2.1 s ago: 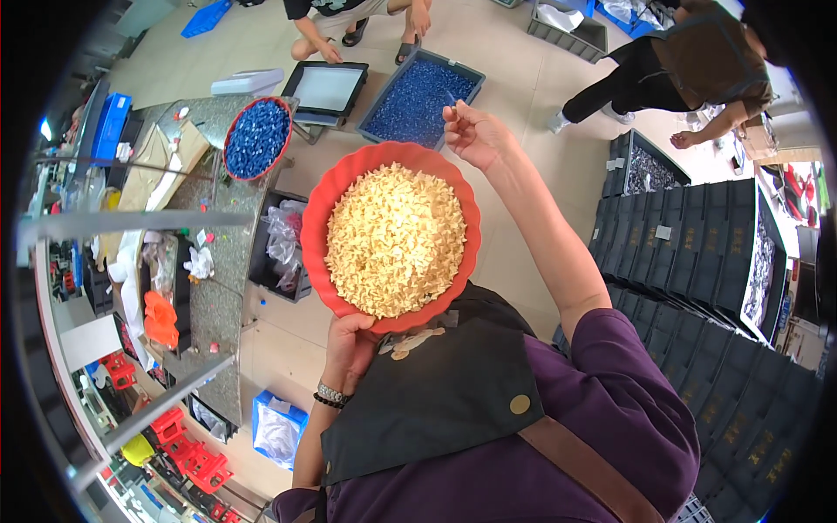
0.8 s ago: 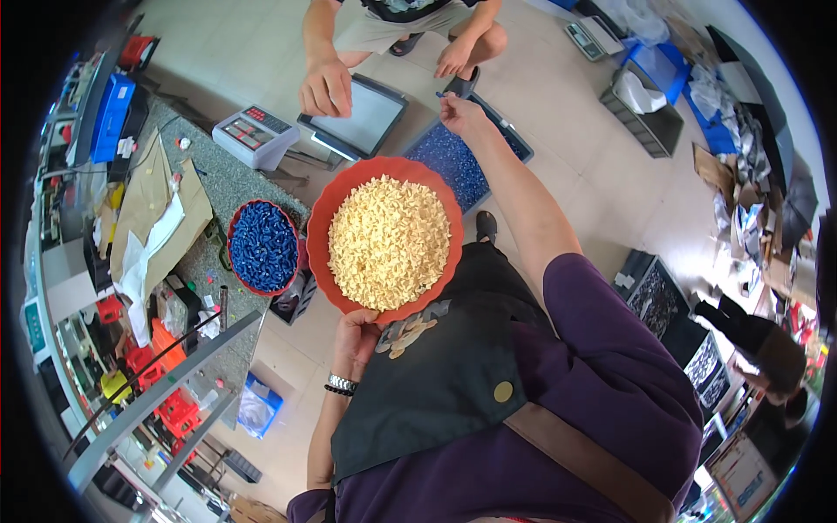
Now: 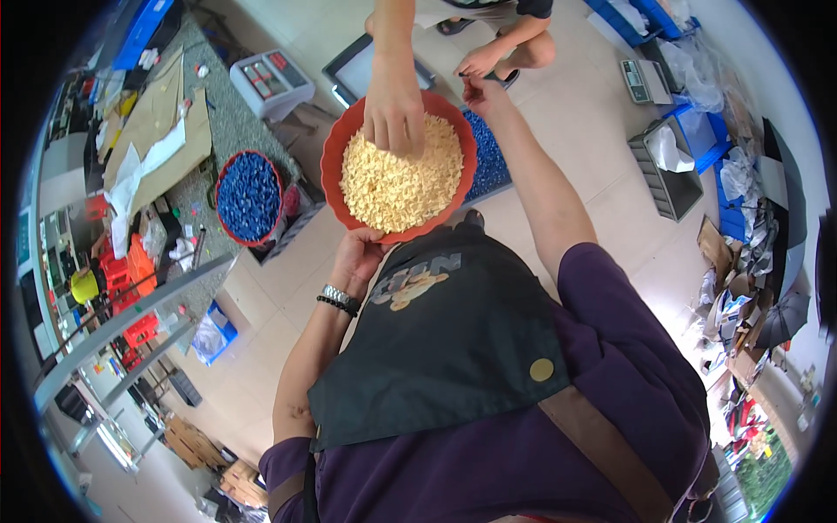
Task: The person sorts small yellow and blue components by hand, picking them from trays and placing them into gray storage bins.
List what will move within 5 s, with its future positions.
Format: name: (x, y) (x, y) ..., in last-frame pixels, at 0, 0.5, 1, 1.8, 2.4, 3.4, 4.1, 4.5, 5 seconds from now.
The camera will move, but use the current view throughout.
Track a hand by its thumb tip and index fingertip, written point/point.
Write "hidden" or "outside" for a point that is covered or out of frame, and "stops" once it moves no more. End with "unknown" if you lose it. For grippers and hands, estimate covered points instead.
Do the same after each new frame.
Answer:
red scalloped bowl of yellow components: (399, 170) (391, 148) (396, 161) (403, 190) (404, 185) (405, 185) (413, 181) (434, 167) (528, 206)
left hand: (379, 235)/(380, 214) (370, 215)/(373, 192) (371, 226)/(376, 203) (378, 248)/(383, 243) (381, 252)/(387, 234) (375, 237)/(384, 215) (374, 218)/(385, 199) (413, 210)/(420, 188) (492, 247)/(488, 226)
right hand: (468, 76)/(467, 74) (468, 73)/(469, 67) (479, 69)/(475, 66) (482, 69)/(483, 70) (481, 89)/(477, 87) (457, 147)/(454, 129) (469, 156)/(473, 137) (500, 144)/(497, 126) (585, 178)/(562, 149)

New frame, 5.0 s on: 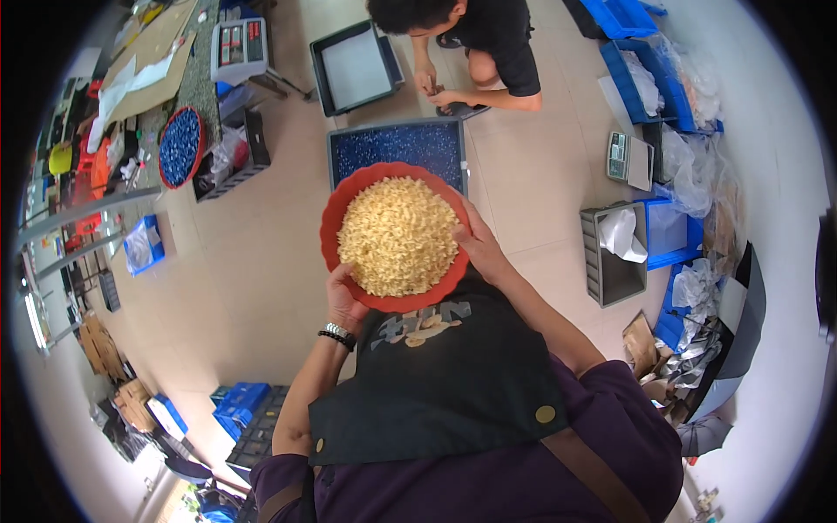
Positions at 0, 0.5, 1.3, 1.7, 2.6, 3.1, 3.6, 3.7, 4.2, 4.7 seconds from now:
red scalloped bowl of yellow components: (396, 237) (353, 261) (372, 262) (364, 256) (365, 252) (380, 255) (383, 260) (382, 264) (378, 263) (365, 255)
left hand: (353, 263)/(364, 244) (314, 297)/(326, 279) (349, 312)/(358, 293) (337, 304)/(348, 279) (337, 305)/(347, 281) (345, 309)/(355, 284) (351, 313)/(362, 290) (351, 315)/(361, 293) (349, 317)/(360, 295) (342, 310)/(351, 287)
right hand: (455, 226)/(454, 191) (422, 221)/(406, 213) (482, 277)/(483, 278) (350, 222)/(342, 217) (379, 258)/(373, 261) (382, 297)/(377, 295) (364, 277)/(365, 272) (366, 279)/(366, 273) (375, 280)/(361, 276) (355, 242)/(339, 250)

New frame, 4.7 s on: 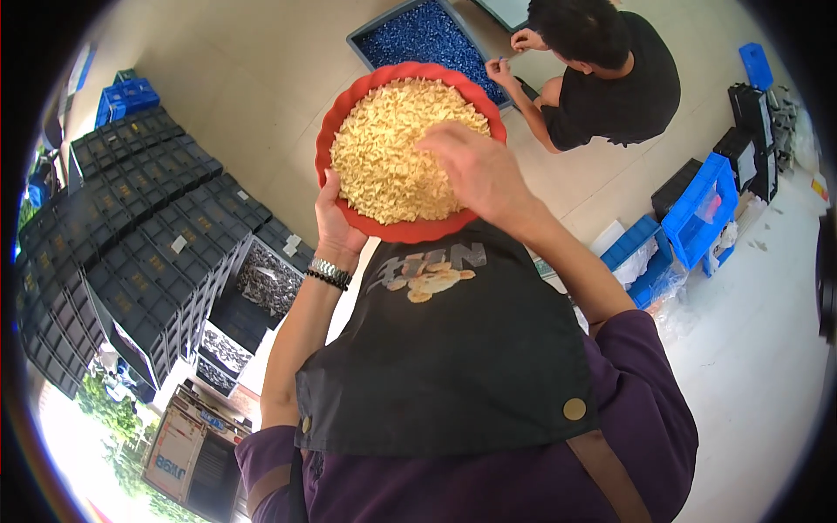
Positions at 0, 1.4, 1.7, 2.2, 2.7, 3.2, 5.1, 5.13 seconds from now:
red scalloped bowl of yellow components: (411, 152) (425, 154) (415, 152) (411, 142) (403, 134) (413, 131) (486, 103) (486, 105)
left hand: (331, 167)/(359, 152) (335, 159)/(363, 143) (330, 159)/(360, 143) (325, 155)/(354, 137) (319, 146)/(349, 129) (326, 139)/(355, 125) (416, 92)/(435, 87) (416, 92)/(435, 87)
right hand: (449, 161)/(430, 146) (404, 167)/(389, 164) (446, 126)/(432, 125) (410, 175)/(411, 166) (419, 158)/(416, 148) (411, 171)/(413, 170) (525, 140)/(519, 135) (528, 137)/(520, 132)

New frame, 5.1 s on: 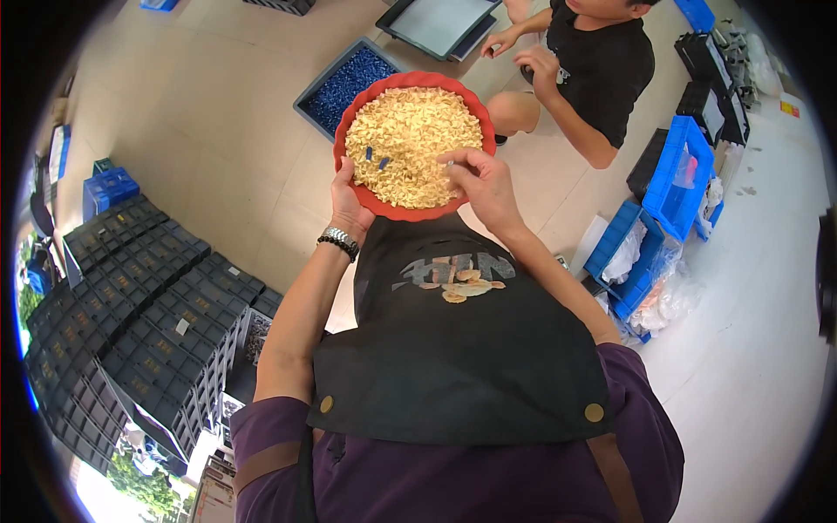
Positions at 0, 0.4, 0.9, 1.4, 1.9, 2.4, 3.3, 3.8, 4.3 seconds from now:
red scalloped bowl of yellow components: (415, 146) (399, 157) (351, 159) (304, 156) (304, 166) (323, 162) (354, 156) (348, 164) (349, 179)
few small blue components: (377, 158) (361, 170) (315, 170) (273, 171) (277, 182) (288, 178) (312, 177) (317, 186) (312, 205)
left hand: (347, 154)/(365, 143) (329, 164)/(350, 155) (281, 163)/(306, 152) (238, 169)/(263, 155) (235, 175)/(261, 160) (247, 173)/(274, 157) (271, 174)/(298, 156) (265, 187)/(290, 168) (267, 209)/(290, 188)
right hand: (450, 169)/(442, 166) (411, 153)/(406, 152) (355, 171)/(354, 169) (322, 146)/(318, 145) (323, 155)/(317, 159) (323, 176)/(321, 170) (357, 160)/(357, 152) (353, 156)/(356, 149) (336, 181)/(345, 176)

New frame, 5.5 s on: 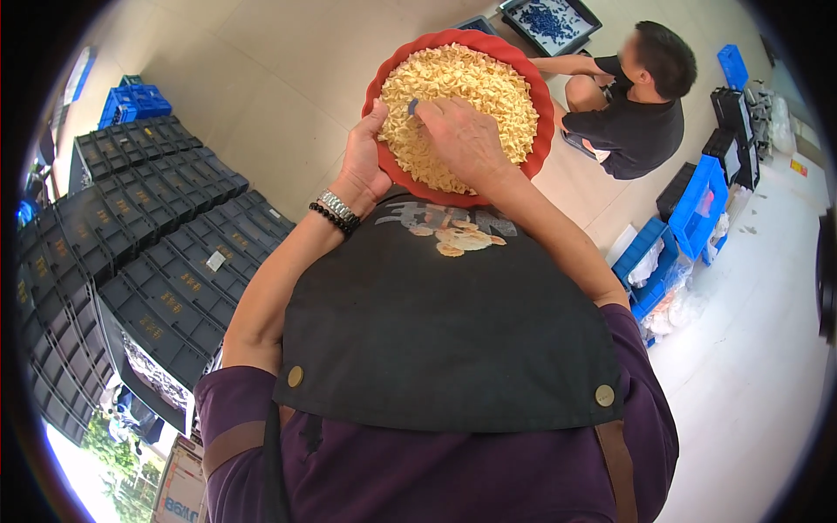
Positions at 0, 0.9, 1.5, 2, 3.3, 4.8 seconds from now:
red scalloped bowl of yellow components: (456, 118) (469, 112) (484, 132) (489, 162) (459, 199) (514, 130)
few small blue components: (413, 107) (424, 107) (469, 162) (505, 210) (491, 205) hidden
left hand: (380, 98)/(406, 95) (391, 91)/(415, 90) (412, 124)/(434, 119) (412, 151)/(441, 145) (389, 188)/(415, 174) (442, 143)/(452, 126)
right hand: (429, 125)/(430, 116) (466, 111)/(465, 116) (471, 178)/(472, 179) (502, 195)/(498, 194) (498, 181)/(483, 172) (491, 145)/(483, 143)

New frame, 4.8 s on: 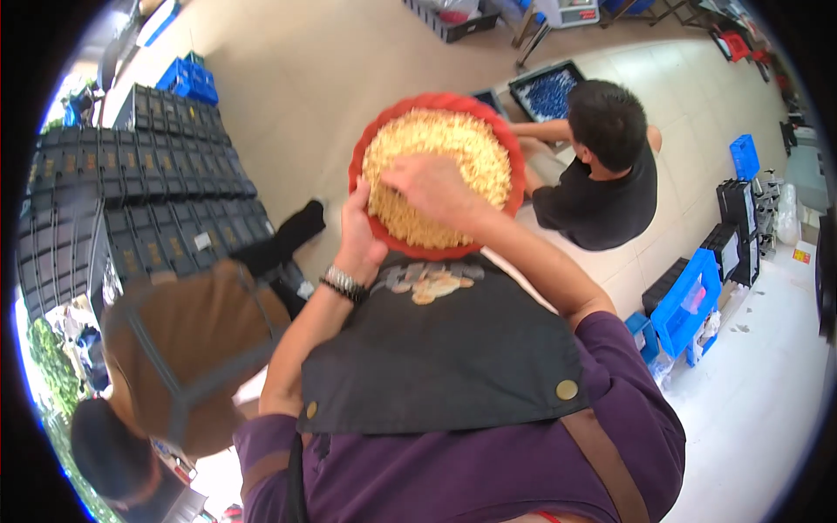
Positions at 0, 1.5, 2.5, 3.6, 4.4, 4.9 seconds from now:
red scalloped bowl of yellow components: (437, 177) (315, 79) hidden outside stops
few small blue components: hidden (357, 38) outside outside outside hidden
left hand: (364, 178)/(382, 167) (260, 78)/(282, 77) unknown
right hand: (399, 182)/(394, 181) (361, 36)/(357, 35) outside outside outside outside

